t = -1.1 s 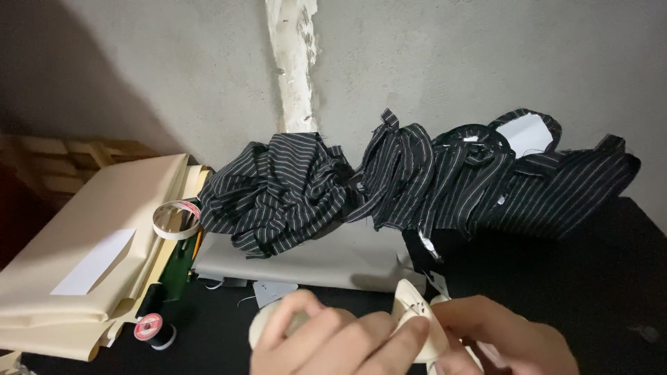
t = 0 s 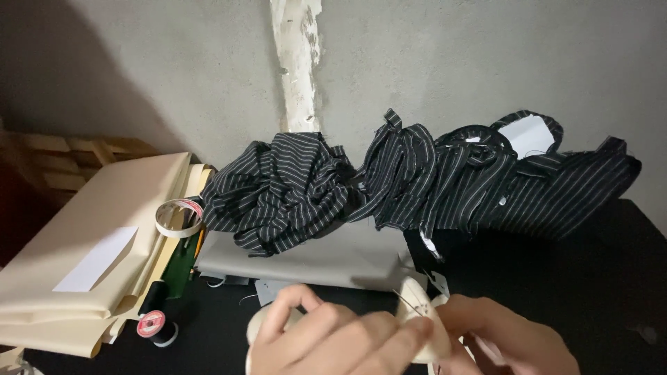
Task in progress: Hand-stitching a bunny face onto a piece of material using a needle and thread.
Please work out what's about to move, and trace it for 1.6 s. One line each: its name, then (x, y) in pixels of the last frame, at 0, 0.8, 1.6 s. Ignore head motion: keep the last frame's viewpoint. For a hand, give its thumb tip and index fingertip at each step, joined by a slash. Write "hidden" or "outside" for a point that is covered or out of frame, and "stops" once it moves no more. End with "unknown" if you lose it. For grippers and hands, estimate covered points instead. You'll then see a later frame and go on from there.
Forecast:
cream fabric piece with stitched face: (418, 323) (404, 335) (420, 353)
sewing needle with thread: (407, 303) (395, 291) (429, 320)
left hand: (401, 308)/(420, 305) (369, 321)/(394, 312) (361, 313)/(398, 345)
right hand: (444, 362)/(421, 324) (451, 254)/(443, 244) (504, 276)/(499, 242)

